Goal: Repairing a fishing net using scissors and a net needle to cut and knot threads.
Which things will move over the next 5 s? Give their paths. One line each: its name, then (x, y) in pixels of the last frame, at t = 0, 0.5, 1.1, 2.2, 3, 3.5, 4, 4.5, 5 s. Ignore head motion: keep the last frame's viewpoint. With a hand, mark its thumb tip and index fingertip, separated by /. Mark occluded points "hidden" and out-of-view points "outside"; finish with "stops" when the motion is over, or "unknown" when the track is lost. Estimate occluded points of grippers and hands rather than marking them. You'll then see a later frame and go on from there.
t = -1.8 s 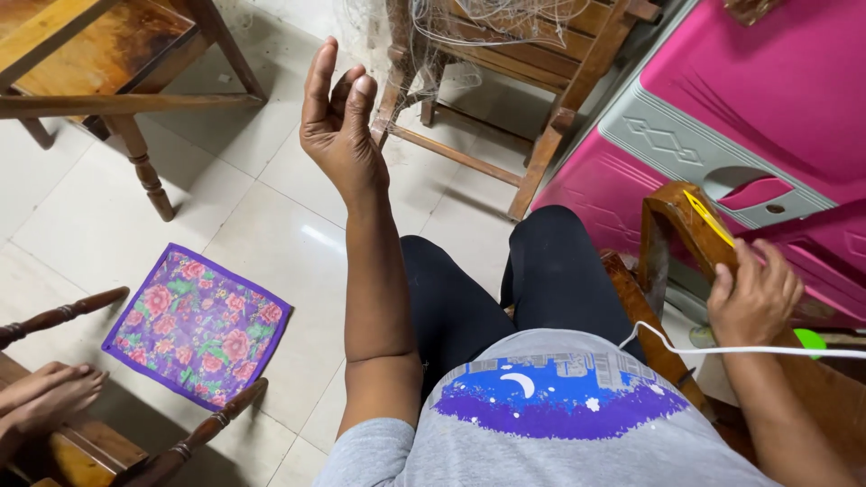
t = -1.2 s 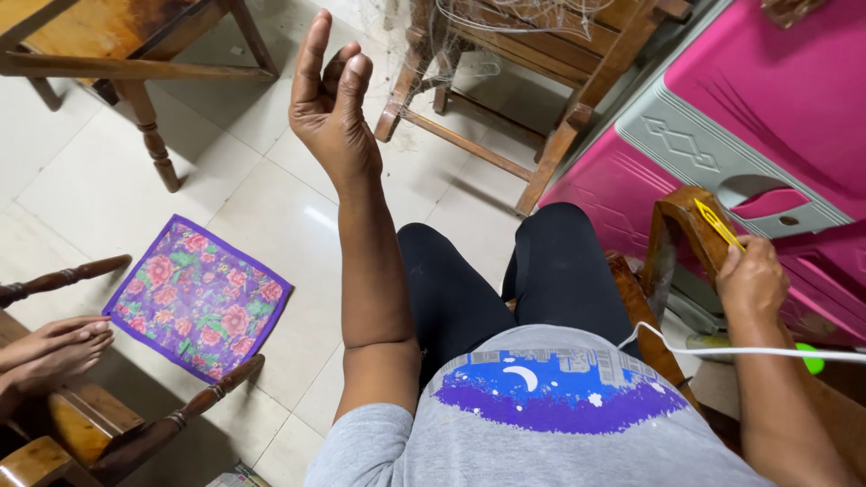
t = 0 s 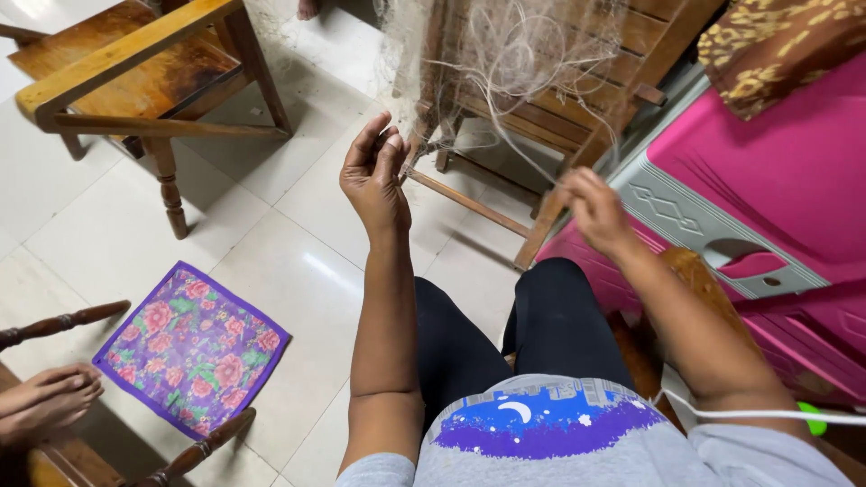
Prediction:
yellow net needle: (581, 238) (690, 321) (623, 321) (601, 409) (755, 229) (803, 268) (786, 260) (723, 251) (665, 254)
clear nylon fishing net: (507, 54) (569, 77) (587, 96) (553, 105) (577, 82) (596, 88) (594, 91) (603, 114) (580, 107)
left hand: (397, 136)/(380, 119) (536, 190)/(532, 182) (591, 218)/(597, 211) (545, 256)/(575, 173) (506, 229)/(543, 156) (562, 200)/(563, 178) (531, 191)/(542, 198) (576, 206)/(571, 201) (619, 227)/(609, 190)
right hand: (570, 206)/(556, 200) (683, 288)/(655, 277) (631, 280)/(604, 263) (566, 367)/(517, 344) (733, 199)/(723, 193) (760, 242)/(758, 240) (736, 237)/(732, 236) (669, 239)/(671, 238) (611, 249)/(610, 249)

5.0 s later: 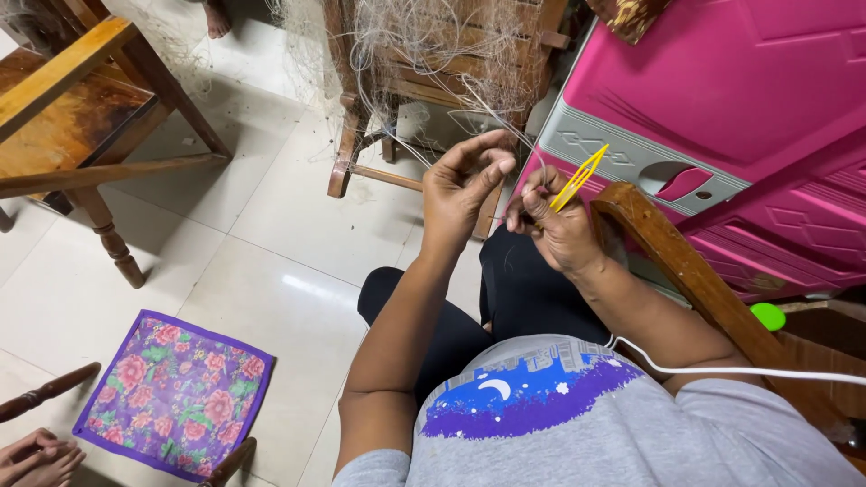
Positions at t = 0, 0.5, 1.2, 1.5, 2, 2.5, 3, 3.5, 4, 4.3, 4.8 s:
yellow net needle: (575, 183) (579, 173) (592, 157) (594, 155) (578, 128) (597, 108) (605, 77) (643, 45) (700, 76) (665, 84) (498, 169)
clear nylon fishing net: (426, 47) (428, 49) (431, 46) (431, 46) (428, 47) (430, 55) (422, 59) (416, 57) (422, 48) (425, 50) (422, 65)
left hand: (521, 164)/(506, 131) (512, 160)/(507, 152) (509, 159)/(504, 152) (497, 154)/(497, 150) (511, 159)/(510, 144) (513, 164)/(522, 150) (512, 185)/(536, 166) (506, 168)/(511, 165) (444, 137)/(451, 138) (391, 131)/(427, 122) (508, 166)/(510, 152)
right hand: (526, 189)/(528, 190) (552, 166)/(551, 165) (539, 156)/(541, 153) (548, 152)/(550, 149) (545, 132)/(544, 129) (606, 102)/(548, 115) (627, 59)/(558, 67) (617, 41)/(626, 37) (711, 68)/(666, 81) (671, 77)/(626, 110) (499, 179)/(487, 208)

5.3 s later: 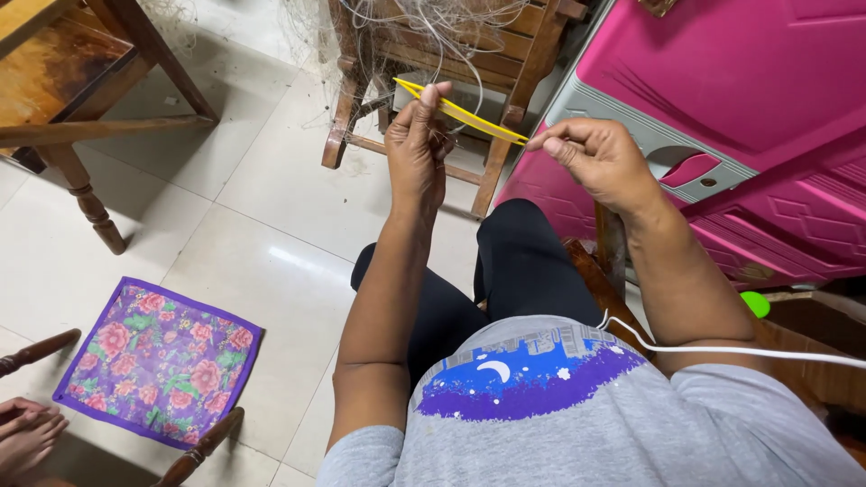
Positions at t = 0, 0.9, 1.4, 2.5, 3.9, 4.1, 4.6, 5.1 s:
yellow net needle: (461, 114) (476, 117) (514, 128) (485, 109) (480, 161) (484, 163) (514, 118) (502, 124)
clear nylon fishing net: (422, 22) (425, 24) (431, 22) (436, 24) (436, 17) (436, 15) (440, 12) (441, 9)
left hand: (432, 91)/(451, 90) (441, 91)/(463, 85) (496, 114)/(517, 103) (453, 97)/(475, 77) (483, 118)/(512, 126) (486, 126)/(520, 95) (515, 135)/(511, 124) (507, 126)/(503, 113)
right hand: (542, 145)/(530, 145) (613, 90)/(603, 107) (498, 149)/(529, 121) (559, 140)/(567, 135) (501, 118)/(493, 72) (502, 135)/(496, 129) (526, 103)/(526, 101) (519, 88)/(532, 96)

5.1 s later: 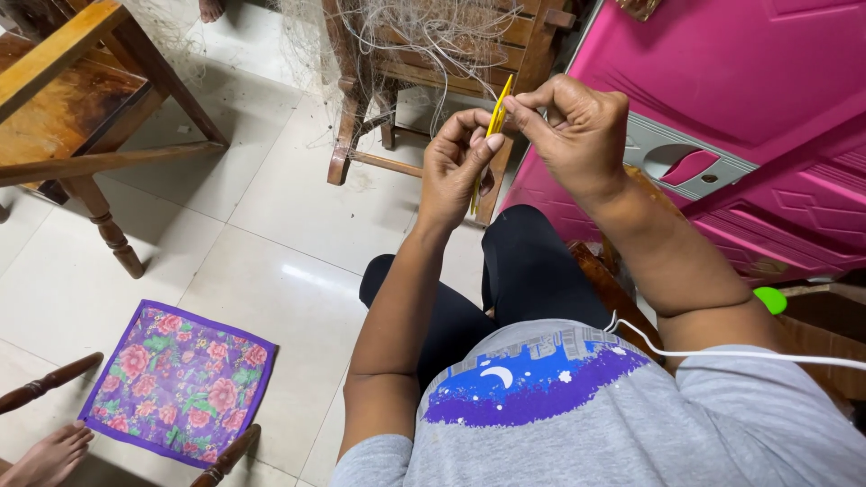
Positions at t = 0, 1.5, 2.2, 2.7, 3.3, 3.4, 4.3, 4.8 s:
yellow net needle: (491, 135) (491, 156) (437, 134) (513, 121) (607, 82) (641, 70) (573, 124) (540, 149)
left hand: (496, 137)/(491, 124) (477, 146)/(501, 136) (449, 146)/(445, 140) (505, 146)/(501, 140) (497, 145)/(501, 147) (489, 141)/(493, 142) (487, 137)/(491, 137) (504, 148)/(503, 138)
right hand: (505, 101)/(517, 107) (503, 150)/(502, 143) (561, 147)/(561, 144) (493, 134)/(488, 102) outside/(650, 27) outside/(701, 14) outside/(779, 9) (512, 144)/(507, 139)

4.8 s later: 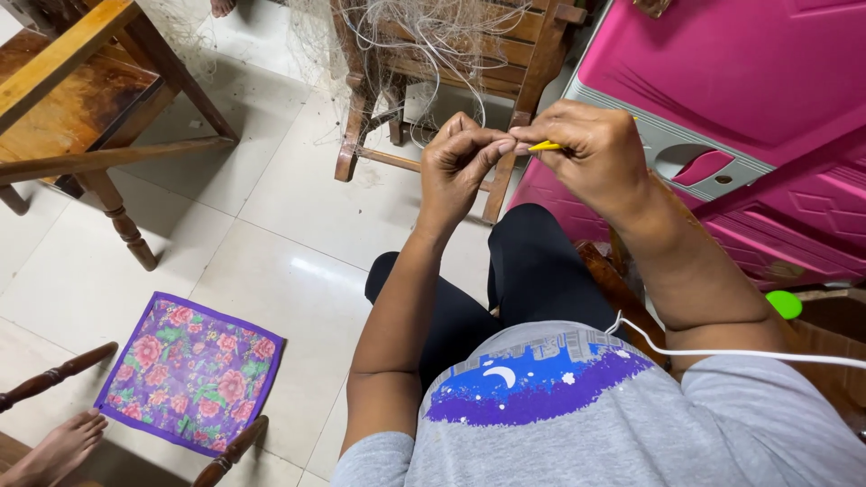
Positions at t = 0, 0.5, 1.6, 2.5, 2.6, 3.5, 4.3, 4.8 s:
yellow net needle: (547, 146) (603, 99) (578, 115) (561, 127) (557, 131) (539, 126) (530, 115) (542, 106)
clear nylon fishing net: (433, 30) (432, 23) (429, 30) (434, 26) (434, 25) (425, 20) (419, 1) outside
left hand: (510, 144)/(509, 134) (504, 140)/(506, 135) (508, 142)/(509, 128) (503, 134)/(504, 122) (504, 134)/(507, 124) (474, 116)/(473, 93) (454, 116)/(459, 113) (485, 116)/(484, 100)
right hand: (518, 141)/(513, 135) (540, 93)/(551, 99) (522, 114)/(527, 117) (514, 129)/(521, 102) (510, 127)/(516, 110) (501, 111)/(504, 118) (486, 109)/(488, 112) (494, 103)/(498, 103)

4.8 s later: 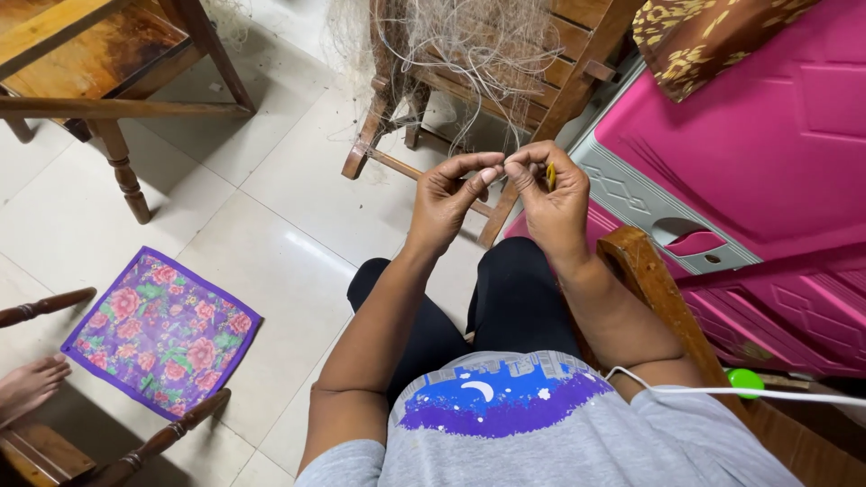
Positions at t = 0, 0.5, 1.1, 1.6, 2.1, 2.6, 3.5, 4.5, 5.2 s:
yellow net needle: (551, 174) (549, 181) (521, 123) (479, 60) (475, 66) (491, 116) (551, 265) (538, 283) (556, 152)
left hand: (495, 169)/(497, 153) (498, 173)/(497, 157) (487, 166)/(492, 166) (487, 164)/(486, 169) (486, 169)/(482, 168) (486, 172)/(490, 169) (472, 166)/(475, 166) (497, 175)/(497, 170) (485, 176)/(486, 175)
right hand: (506, 161)/(509, 162) (503, 164)/(507, 164) (575, 127)/(511, 94) (475, 124)/(501, 136) (495, 153)/(499, 157) (503, 194)/(507, 200) (518, 261)/(508, 248) (494, 319)/(463, 309) (519, 141)/(521, 133)

